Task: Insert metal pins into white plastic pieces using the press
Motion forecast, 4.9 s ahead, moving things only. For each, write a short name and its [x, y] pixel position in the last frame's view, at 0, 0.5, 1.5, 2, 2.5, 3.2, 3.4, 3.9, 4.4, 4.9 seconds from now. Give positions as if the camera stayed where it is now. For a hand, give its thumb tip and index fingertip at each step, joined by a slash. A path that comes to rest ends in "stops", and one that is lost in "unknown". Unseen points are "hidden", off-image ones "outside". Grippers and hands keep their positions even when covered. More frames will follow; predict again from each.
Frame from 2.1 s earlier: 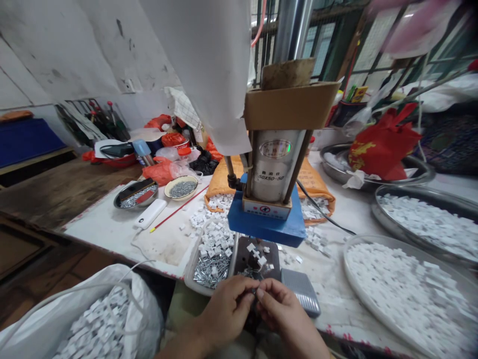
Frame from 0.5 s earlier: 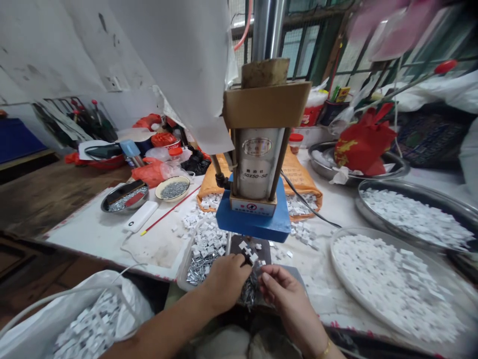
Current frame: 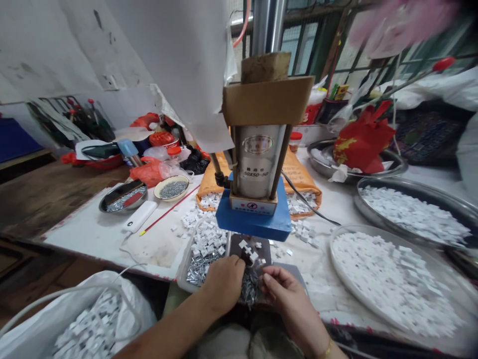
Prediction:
small white plastic piece: hidden hidden hidden hidden hidden hidden hidden hidden [265, 268] [254, 270]
left hand: [240, 269]/[242, 273] [242, 265]/[241, 265] [244, 272]/[252, 275] [245, 278]/[252, 282] [252, 280]/[252, 282] [251, 276]/[255, 278] [254, 280]/[256, 283] [250, 279]/[248, 282] [260, 275]/[264, 283] [250, 277]/[249, 274]
right hand: [262, 274]/[264, 274] [260, 274]/[261, 273] [254, 273]/[256, 272] [252, 274]/[256, 273] [252, 276]/[255, 275] [258, 274]/[258, 271] [256, 279]/[256, 272] [275, 219]/[274, 217] [270, 263]/[262, 269] [256, 267]/[253, 267]

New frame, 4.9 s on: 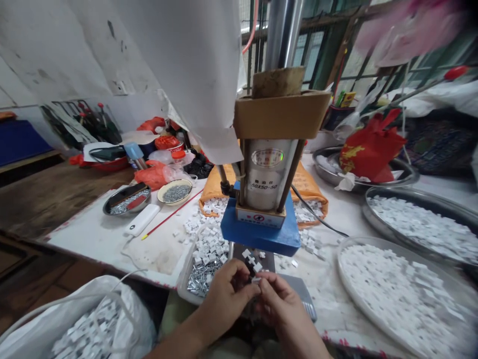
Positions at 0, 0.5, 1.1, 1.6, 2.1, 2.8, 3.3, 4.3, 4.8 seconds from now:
thin metal pin: [254, 281] [249, 284] [250, 257] [252, 259] hidden hidden hidden hidden hidden
small white plastic piece: [257, 281] [253, 284] [252, 256] [253, 258] [254, 259] [245, 253] hidden hidden hidden
left hand: [253, 289]/[252, 285] [247, 281]/[258, 279] [247, 253]/[254, 256] [248, 258]/[255, 263] [247, 261]/[251, 264] [234, 248]/[240, 252] [217, 281]/[220, 282] [247, 286]/[243, 284] [248, 289]/[254, 298]
right hand: [259, 278]/[256, 278] [259, 277]/[255, 277] [248, 259]/[246, 255] [252, 264]/[249, 258] [285, 309]/[285, 308] [252, 254]/[248, 256] [251, 258]/[249, 260] [258, 283]/[260, 274] [254, 285]/[255, 275]

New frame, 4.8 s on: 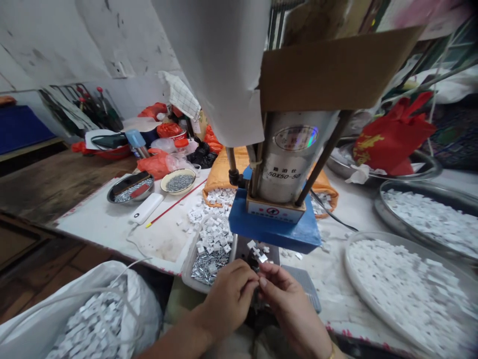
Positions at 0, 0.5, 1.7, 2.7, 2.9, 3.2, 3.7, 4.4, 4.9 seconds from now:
left hand: [254, 281]/[260, 291] [253, 278]/[255, 287] [256, 286]/[259, 281] [253, 281]/[257, 291] stops
right hand: [260, 278]/[260, 268] [260, 277]/[262, 270] [261, 280]/[259, 271] [261, 277]/[259, 275] stops

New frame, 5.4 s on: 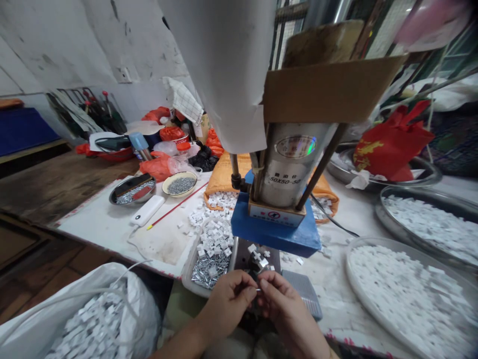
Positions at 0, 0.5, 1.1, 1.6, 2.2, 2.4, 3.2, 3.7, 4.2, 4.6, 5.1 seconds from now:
thin metal pin: [258, 290] [259, 291] [259, 291] [257, 293] [251, 280] [252, 282] [249, 281] [262, 278] [262, 278] [258, 276] [255, 276]
small white plastic piece: hidden hidden hidden hidden hidden hidden hidden [284, 254] [265, 273] [262, 270] [260, 274]
left hand: [254, 290]/[259, 296] [254, 290]/[260, 295] [255, 291]/[260, 296] [256, 291]/[259, 300] [247, 279]/[249, 283] [248, 279]/[249, 283] [249, 278]/[247, 281] [255, 279]/[258, 286] [256, 284]/[263, 290] [251, 282]/[257, 291] [254, 278]/[252, 280]
right hand: [261, 279]/[260, 282] [261, 280]/[260, 283] [261, 280]/[261, 282] [261, 284]/[261, 284] [266, 278]/[266, 278] [261, 281]/[261, 282] [288, 233]/[289, 230] [282, 250]/[280, 252] [269, 275]/[264, 269] [264, 279]/[263, 270] [260, 282]/[257, 276]

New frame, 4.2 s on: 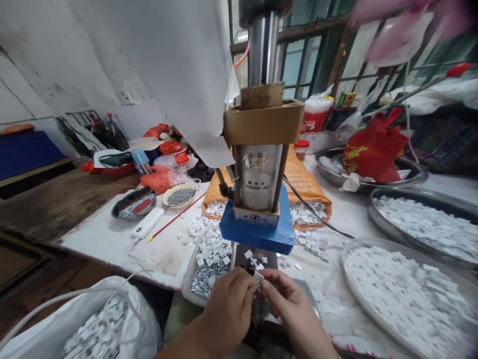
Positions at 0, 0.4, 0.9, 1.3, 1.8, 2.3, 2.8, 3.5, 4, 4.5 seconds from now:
thin metal pin: [256, 281] [253, 281] [250, 280] [252, 280] [252, 279] [251, 258] [253, 259] hidden hidden hidden
small white plastic piece: [259, 277] [257, 275] [254, 278] [257, 284] [254, 276] [252, 255] [256, 258] [255, 261] [250, 254] hidden
left hand: [250, 287]/[257, 293] [246, 286]/[252, 295] [249, 282]/[247, 284] [252, 286]/[259, 277] [247, 272]/[256, 274] [247, 255]/[252, 258] [250, 257]/[255, 261] [248, 263]/[252, 268] [246, 251]/[252, 253] [220, 279]/[225, 280]
right hand: [262, 278]/[259, 274] [258, 283]/[258, 274] [254, 286]/[252, 280] [260, 284]/[255, 280] [257, 275]/[256, 274] [252, 264]/[250, 260] [253, 261]/[251, 259] [290, 315]/[288, 307] [252, 271]/[249, 255] [256, 269]/[259, 259]

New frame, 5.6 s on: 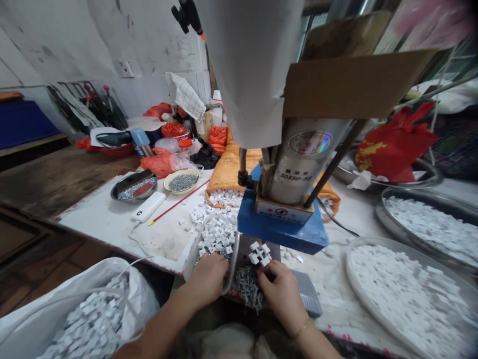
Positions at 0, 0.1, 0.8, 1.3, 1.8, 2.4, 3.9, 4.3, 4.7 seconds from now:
small white plastic piece: hidden hidden hidden hidden hidden hidden [221, 250] [217, 254] [232, 251]
left hand: [222, 272]/[225, 279] [221, 265]/[224, 271] [254, 281]/[258, 290] [253, 272]/[255, 280] [259, 279]/[259, 283] [213, 246]/[216, 251] [216, 248]/[218, 252] [215, 259]/[216, 256] [241, 289]/[256, 283]
right hand: [263, 271]/[260, 278] [264, 273]/[264, 281] [263, 282]/[268, 282] [260, 285]/[266, 280] [258, 287]/[263, 284] [257, 280]/[259, 278] [225, 260]/[225, 250] [213, 258]/[211, 250] [243, 278]/[241, 280]

